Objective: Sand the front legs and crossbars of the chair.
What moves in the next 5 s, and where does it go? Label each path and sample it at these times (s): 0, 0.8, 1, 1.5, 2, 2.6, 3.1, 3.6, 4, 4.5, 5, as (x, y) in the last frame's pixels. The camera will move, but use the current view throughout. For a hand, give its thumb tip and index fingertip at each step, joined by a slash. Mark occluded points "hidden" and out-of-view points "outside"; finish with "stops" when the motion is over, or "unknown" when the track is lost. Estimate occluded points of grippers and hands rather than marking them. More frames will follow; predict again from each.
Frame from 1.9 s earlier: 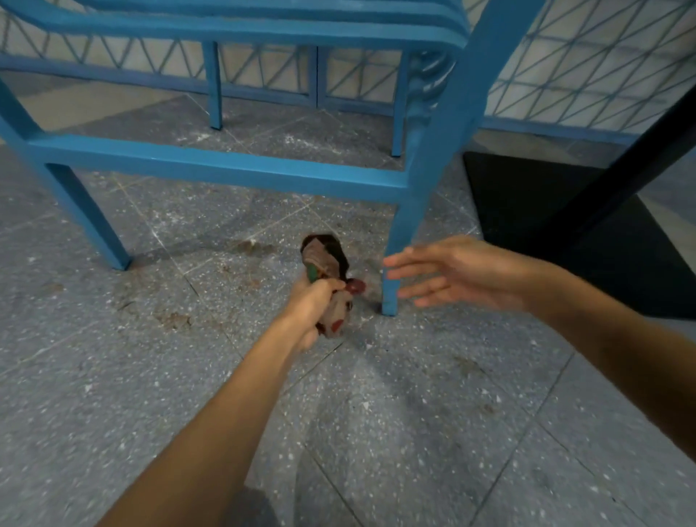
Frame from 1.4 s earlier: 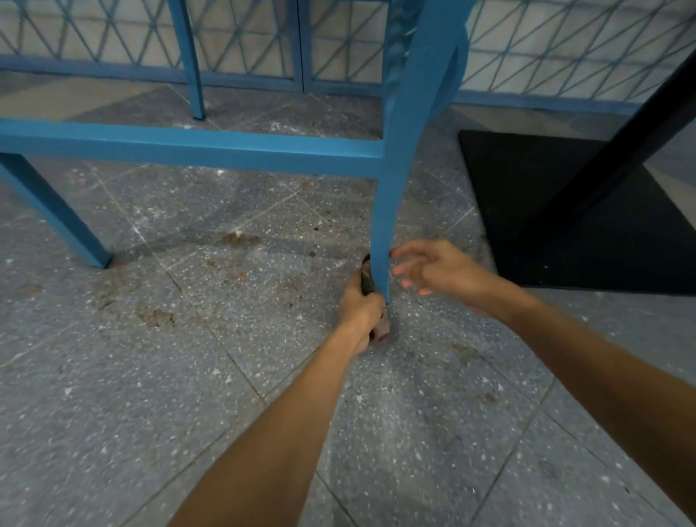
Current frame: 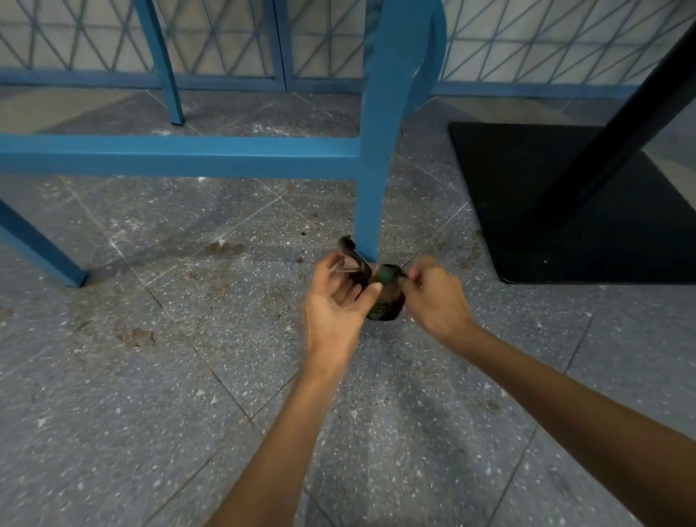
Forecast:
crumpled brown sandpaper: (375, 285) (358, 205) (363, 242) (406, 291) (373, 237) (378, 250) (365, 305) (369, 330) (406, 302) (360, 315) (379, 301)
left hand: (380, 288)/(355, 259) (380, 196)/(363, 188) (381, 241)/(367, 238) (375, 277)/(390, 288) (345, 244)/(357, 220) (365, 205)/(374, 197) (369, 204)/(378, 203) stops
right hand: (402, 277)/(410, 277) (360, 237)/(401, 177) (364, 266)/(380, 222) (377, 301)/(384, 273) (361, 259)/(400, 197) (348, 258)/(370, 219) (368, 306)/(382, 283) (379, 322)/(386, 281) (415, 321)/(413, 297) (362, 331)/(368, 319) (396, 314)/(396, 286)

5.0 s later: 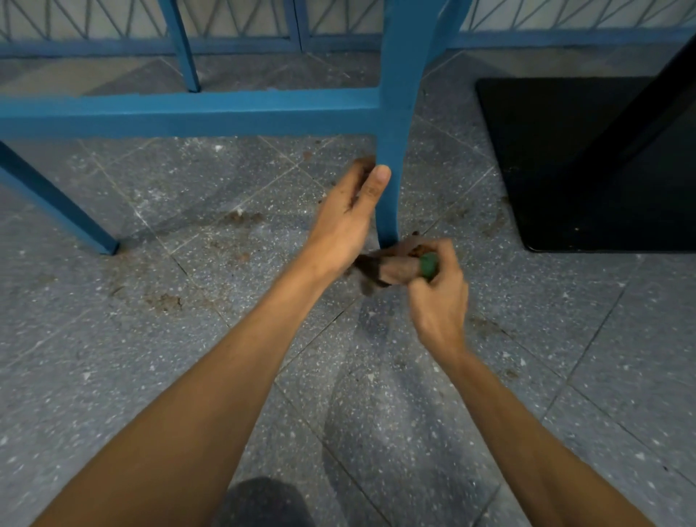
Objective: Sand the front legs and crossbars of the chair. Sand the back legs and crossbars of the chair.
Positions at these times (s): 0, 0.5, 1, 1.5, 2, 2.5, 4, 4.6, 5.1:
crumpled brown sandpaper: (396, 266) (389, 259) (379, 242) (383, 150) (386, 156) (399, 150) (414, 230) outside outside
left hand: (385, 167)/(394, 163) (384, 169)/(393, 165) (360, 179)/(369, 190) (310, 188)/(348, 201) (318, 139)/(366, 160) (322, 134)/(327, 122) (228, 154)/(240, 70) outside outside
right hand: (414, 279)/(414, 251) (376, 267)/(390, 239) (364, 250)/(384, 216) (376, 148)/(396, 106) (370, 151)/(392, 106) (397, 126)/(413, 100) (427, 251)/(381, 169) outside outside

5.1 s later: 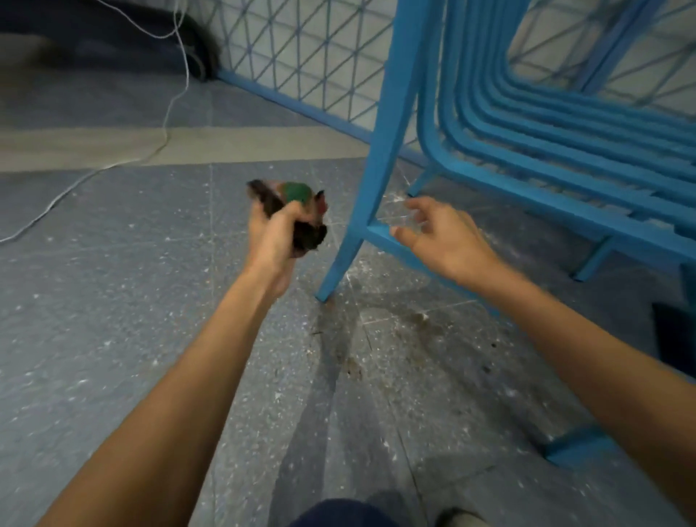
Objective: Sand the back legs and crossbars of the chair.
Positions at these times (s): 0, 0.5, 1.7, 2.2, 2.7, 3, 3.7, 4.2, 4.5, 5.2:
crumpled brown sandpaper: (293, 209) (333, 257) (394, 257) (391, 248) (356, 298) (377, 287) (394, 281) (391, 278) (409, 262) (451, 170)
blue slatted metal chair: (533, 152) (496, 143) (515, 151) (509, 160) (505, 158) (501, 164) (534, 162) (548, 165) (544, 169) (578, 167)
left hand: (309, 217)/(296, 195) (348, 274)/(344, 248) (406, 280)/(406, 264) (392, 282)/(404, 265) (370, 317)/(376, 298) (395, 305)/(388, 294) (432, 296)/(412, 276) (419, 290)/(383, 261) (419, 281)/(392, 243) (452, 214)/(436, 207)
right hand: (393, 228)/(403, 206) (386, 243)/(393, 220) (442, 263)/(446, 240) (443, 261)/(447, 240) (443, 259)/(446, 240) (442, 258)/(445, 239) (441, 259)/(446, 237) (444, 261)/(447, 244) (453, 260)/(447, 242) (468, 260)/(447, 245)

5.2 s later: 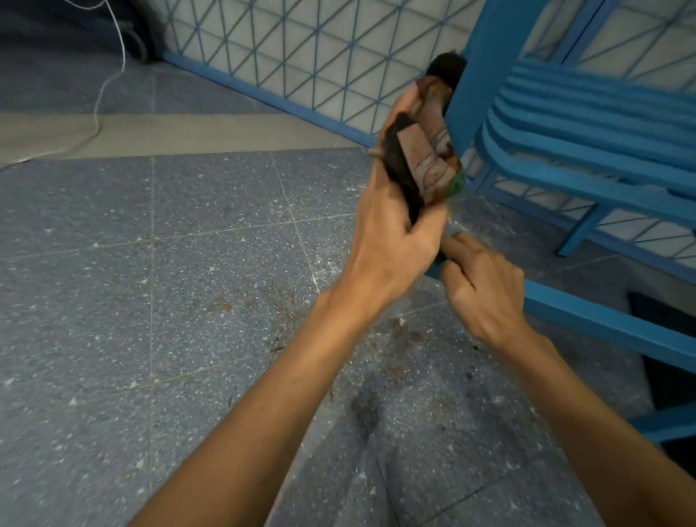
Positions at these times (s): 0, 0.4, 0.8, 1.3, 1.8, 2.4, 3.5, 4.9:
crumpled brown sandpaper: (424, 147) (352, 280) (394, 182) (400, 193) (447, 238) (607, 365) outside (573, 321)
blue slatted metal chair: (576, 141) (615, 139) (642, 138) (660, 147) (695, 106) (672, 135) outside (551, 120)
left hand: (428, 202)/(408, 196) (364, 303)/(369, 267) (411, 235)/(414, 205) (422, 242)/(418, 217) (491, 287)/(467, 259) (654, 436)/(636, 403) outside (636, 342)/(596, 307)
right hand: (449, 259)/(422, 241) (490, 270)/(465, 239) (573, 313)/(602, 311) (586, 313)/(590, 316) (642, 298)/(643, 300) outside outside outside/(663, 323)

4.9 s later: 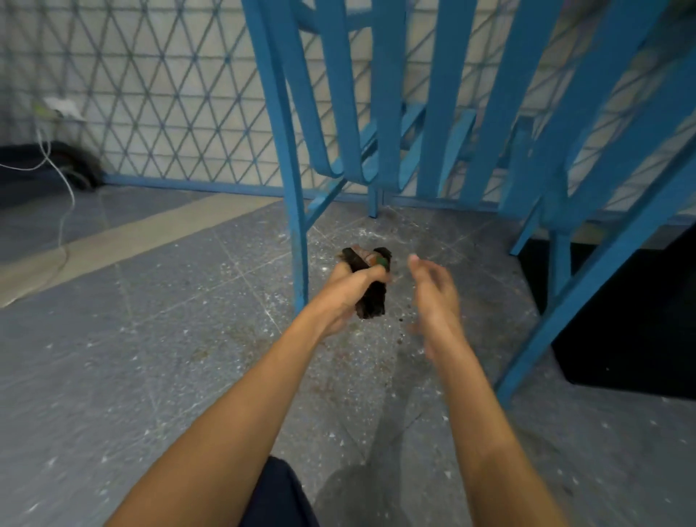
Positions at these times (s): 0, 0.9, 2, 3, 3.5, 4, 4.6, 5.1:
crumpled brown sandpaper: (370, 277) (320, 242) (255, 253) (260, 309) (265, 338) (266, 281) (259, 274) (275, 350)
left hand: (393, 276)/(385, 265) (293, 159)/(300, 175) (241, 218)/(255, 225) (223, 240)/(242, 254) (198, 247)/(219, 263) (217, 252)/(235, 267) (212, 251)/(232, 267) (245, 269)/(260, 283)
right hand: (407, 259)/(412, 262) (320, 221)/(314, 221) (269, 287)/(250, 265) (289, 320)/(261, 314) (297, 367)/(267, 351) (288, 300)/(253, 297) (295, 286)/(250, 285) (284, 358)/(266, 331)

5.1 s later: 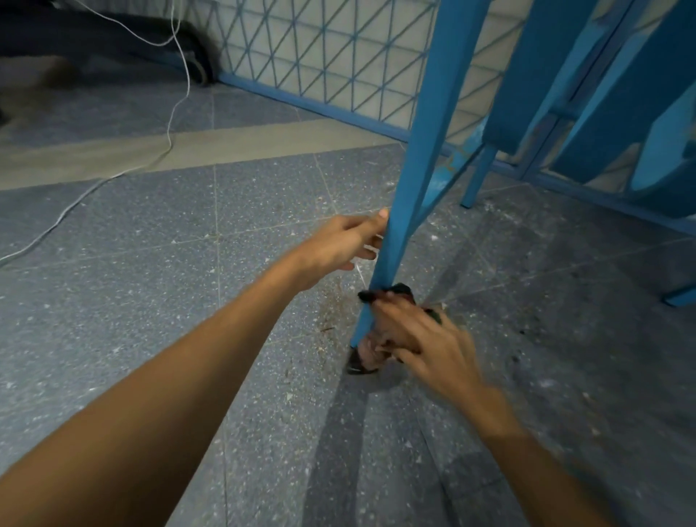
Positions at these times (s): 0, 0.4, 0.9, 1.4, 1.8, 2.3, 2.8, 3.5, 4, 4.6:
crumpled brown sandpaper: (383, 326) (386, 250) (372, 257) (368, 285) (367, 303) (361, 313) (388, 256) (367, 353) (377, 295) (362, 328)
left hand: (387, 207)/(395, 233) (387, 193)/(400, 208) (394, 180)/(403, 200) (396, 169)/(407, 200) (399, 169)/(411, 208) (398, 186)/(412, 204) (406, 213)/(406, 205) (403, 221)/(405, 210) (360, 271)/(384, 263) (361, 274)/(385, 266)
right hand: (391, 339)/(379, 298) (374, 245)/(437, 216) (376, 249)/(426, 223) (361, 284)/(419, 259) (370, 303)/(404, 267) (352, 314)/(395, 284) (379, 245)/(427, 222) (377, 358)/(381, 331) (371, 316)/(410, 273) (369, 336)/(388, 299)

